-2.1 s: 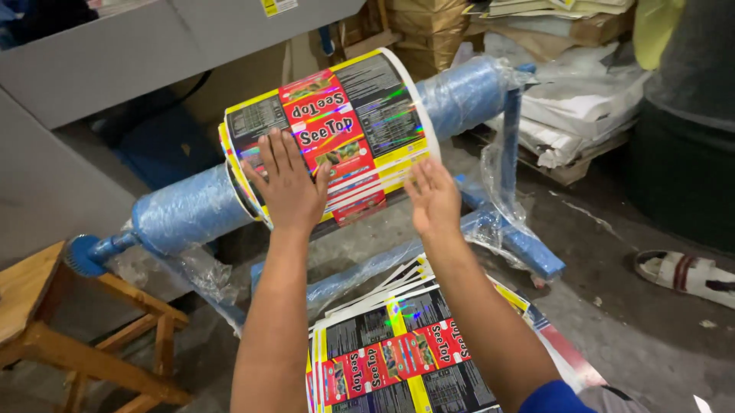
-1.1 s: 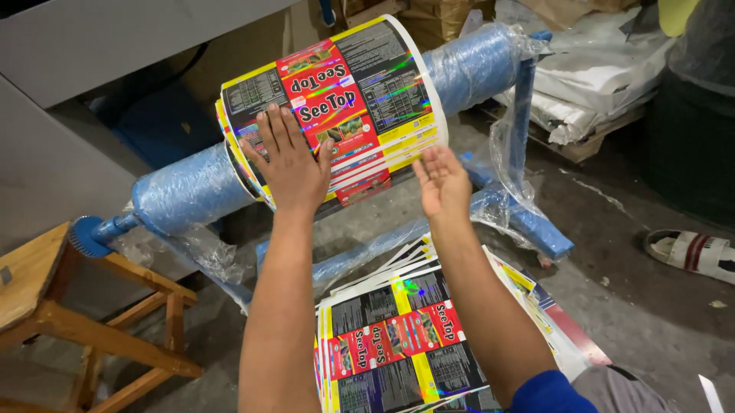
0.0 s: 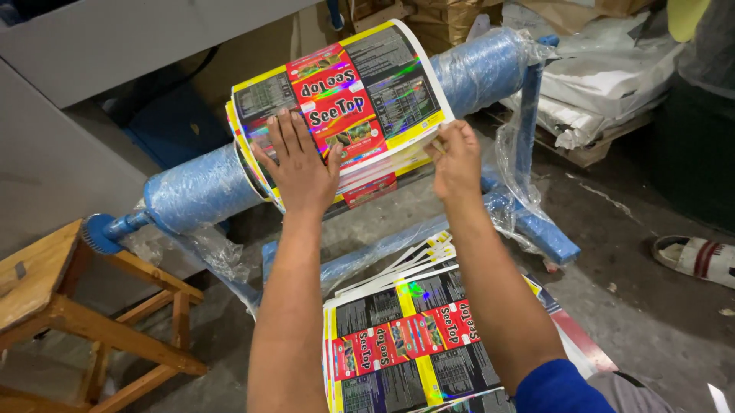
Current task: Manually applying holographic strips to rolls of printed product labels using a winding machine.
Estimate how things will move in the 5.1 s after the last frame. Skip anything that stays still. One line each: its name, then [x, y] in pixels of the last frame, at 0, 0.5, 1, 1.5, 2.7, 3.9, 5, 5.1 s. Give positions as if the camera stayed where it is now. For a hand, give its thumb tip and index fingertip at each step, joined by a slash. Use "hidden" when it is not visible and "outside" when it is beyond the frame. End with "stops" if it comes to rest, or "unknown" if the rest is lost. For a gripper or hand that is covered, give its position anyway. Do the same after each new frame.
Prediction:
roll of printed labels on blue spindle: [339, 120] [339, 114] [320, 101] [336, 101] [344, 112] [345, 114] [332, 106] [332, 107]
SeeTop label sheet: [339, 101] [345, 114] [350, 166] [371, 205] [399, 252] [405, 323] stops
SeeTop label sheet: hidden hidden hidden hidden hidden [340, 77] [343, 120] [348, 140]
left hand: [339, 145]/[292, 114] [336, 149]/[298, 123] [298, 88]/[271, 69] [308, 87]/[285, 69] [432, 89]/[384, 37] [338, 85]/[288, 63] [344, 131]/[304, 104] [334, 123]/[297, 92]
right hand: [446, 125]/[448, 128] [435, 131]/[434, 132] [460, 243]/[459, 241] [447, 243]/[444, 246] [495, 288]/[485, 290] [429, 185]/[427, 177] [431, 157]/[429, 154] [437, 183]/[434, 181]

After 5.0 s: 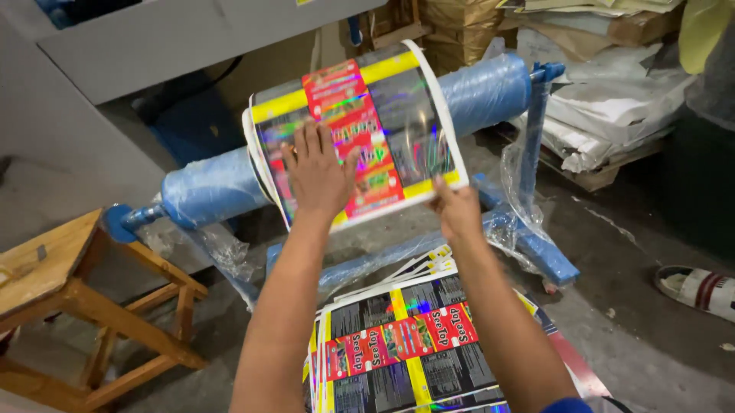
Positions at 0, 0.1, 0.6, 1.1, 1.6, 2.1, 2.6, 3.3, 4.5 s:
roll of printed labels on blue spindle: [345, 126] [344, 127] [350, 118] [348, 113] [350, 131] [362, 127] [359, 135] [357, 132] [341, 108]
SeeTop label sheet: [354, 140] [358, 159] [383, 237] [405, 270] [402, 279] [401, 258] [433, 334] [403, 346] [403, 346]
SeeTop label sheet: hidden hidden hidden hidden hidden hidden hidden [349, 108] [370, 190]
left hand: [355, 150]/[317, 123] [345, 142]/[312, 111] [331, 104]/[294, 86] [326, 108]/[301, 89] [410, 115]/[363, 79] [441, 116]/[388, 69] [399, 102]/[365, 76] [335, 131]/[295, 106] [310, 100]/[282, 84]
right hand: [439, 178]/[437, 176] [443, 204]/[441, 201] [494, 259]/[463, 244] [499, 279]/[485, 265] [492, 294]/[481, 287] [470, 279]/[462, 278] [477, 308]/[471, 298] [438, 163]/[431, 144] [461, 234]/[437, 226]

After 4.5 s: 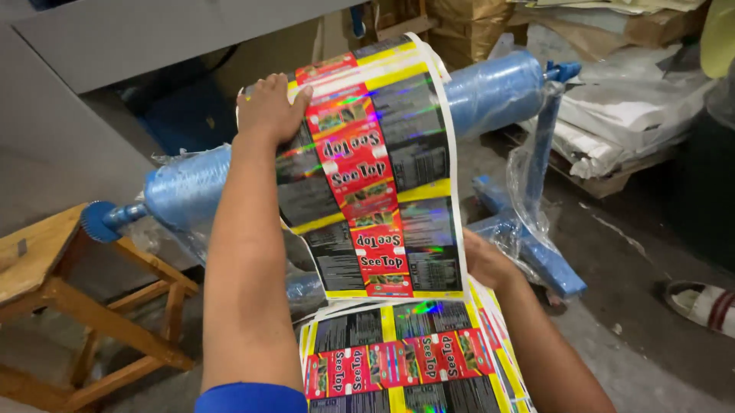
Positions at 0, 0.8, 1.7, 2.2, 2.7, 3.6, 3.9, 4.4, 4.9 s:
roll of printed labels on blue spindle: [342, 103] [347, 87] [360, 117] [349, 122] [357, 131] [358, 132] [354, 130] [347, 128] [357, 106]
SeeTop label sheet: [370, 195] [411, 251] [401, 269] [380, 325] [397, 358] [409, 374] stops
SeeTop label sheet: hidden hidden hidden hidden [354, 102] [354, 102] [356, 124] [366, 169] [377, 210]
left hand: [309, 93]/[280, 74] [303, 94]/[289, 89] [453, 113]/[405, 54] [438, 107]/[394, 54] [330, 116]/[291, 89] [348, 169]/[305, 134] [349, 187]/[310, 154] [331, 141]/[301, 113] [322, 99]/[295, 79]
right hand: [466, 245]/[440, 234] [589, 265]/[566, 244] [489, 312]/[480, 316] [460, 349]/[453, 344] [415, 295]/[413, 289] [466, 151]/[462, 148] [457, 148]/[465, 146] [465, 207]/[461, 212] [489, 322]/[488, 320]

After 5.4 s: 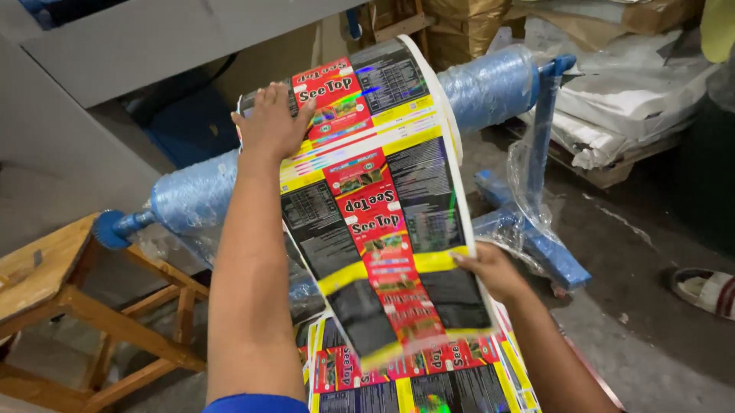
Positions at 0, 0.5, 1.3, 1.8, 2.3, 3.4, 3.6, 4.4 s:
roll of printed labels on blue spindle: [350, 115] [351, 112] [359, 116] [351, 127] [349, 128] [345, 128] [341, 124] [337, 136]
SeeTop label sheet: [381, 252] [408, 303] [380, 246] [432, 339] [412, 342] stops
left hand: [311, 104]/[277, 83] [336, 108]/[303, 82] [443, 116]/[398, 60] [332, 104]/[298, 75] [308, 122]/[273, 94] [320, 147]/[279, 114] [323, 147]/[281, 114] [346, 183]/[291, 115]
right hand: [455, 257]/[451, 257] [510, 278]/[496, 272] [453, 270]/[449, 273] [439, 279]/[432, 268] [412, 223]/[412, 220] [460, 170]/[454, 155] [465, 138]/[457, 125] [449, 162]/[453, 136]

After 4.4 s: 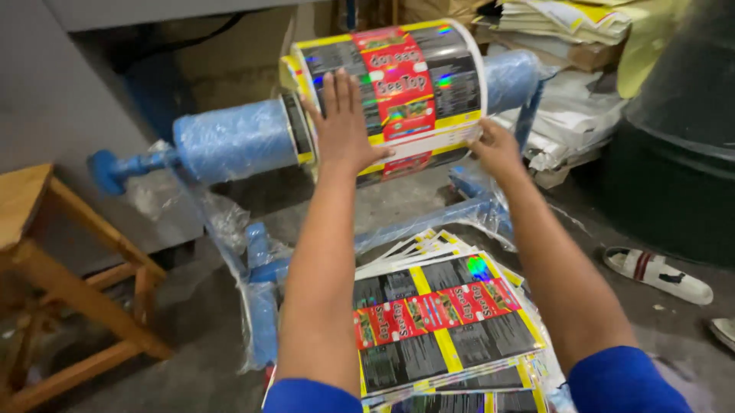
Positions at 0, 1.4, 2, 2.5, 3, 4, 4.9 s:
roll of printed labels on blue spindle: [388, 101] [367, 159] [367, 159] hidden hidden [376, 102] [378, 99]
left hand: [390, 148]/[349, 75] [463, 294]/[481, 284] [618, 327]/[613, 279] outside outside [430, 155]/[418, 68] [428, 130]/[419, 73]
right hand: [469, 142]/[473, 120] outside [627, 309]/[618, 276] unknown

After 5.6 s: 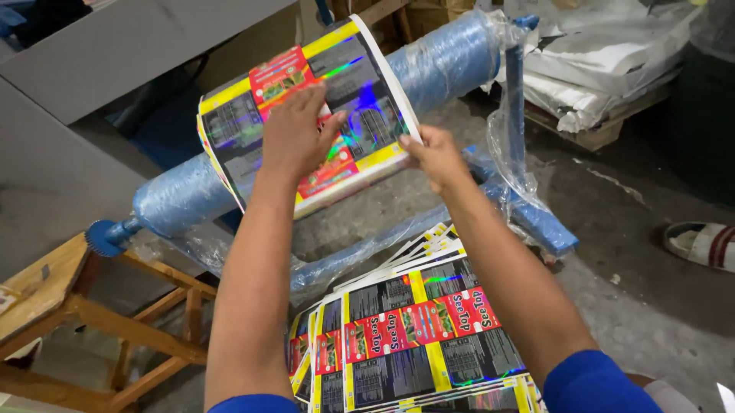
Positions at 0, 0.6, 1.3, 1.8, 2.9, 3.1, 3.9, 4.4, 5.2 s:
roll of printed labels on blue spindle: [308, 115] [299, 110] [306, 106] [302, 95] [310, 124] [311, 128] [308, 124] [303, 120] [297, 111]
SeeTop label sheet: [312, 126] [336, 190] [364, 268] [368, 276] [355, 260] [403, 282] [401, 330] stops
SeeTop label sheet: hidden hidden hidden hidden hidden hidden [288, 98] [288, 98] [319, 174]
left hand: [344, 121]/[318, 86] [278, 104]/[252, 84] [294, 104]/[266, 85] [304, 103]/[273, 89] [389, 98]/[337, 52] [367, 87]/[333, 54] [333, 124]/[281, 82] [338, 149]/[291, 108] [291, 128]/[260, 103]
right hand: [403, 141]/[399, 140] [421, 214]/[409, 196] [459, 246]/[446, 237] [478, 250]/[462, 237] [436, 282]/[433, 283] [465, 252]/[462, 254] [403, 184]/[399, 173] [417, 133]/[410, 121] [428, 196]/[421, 195]

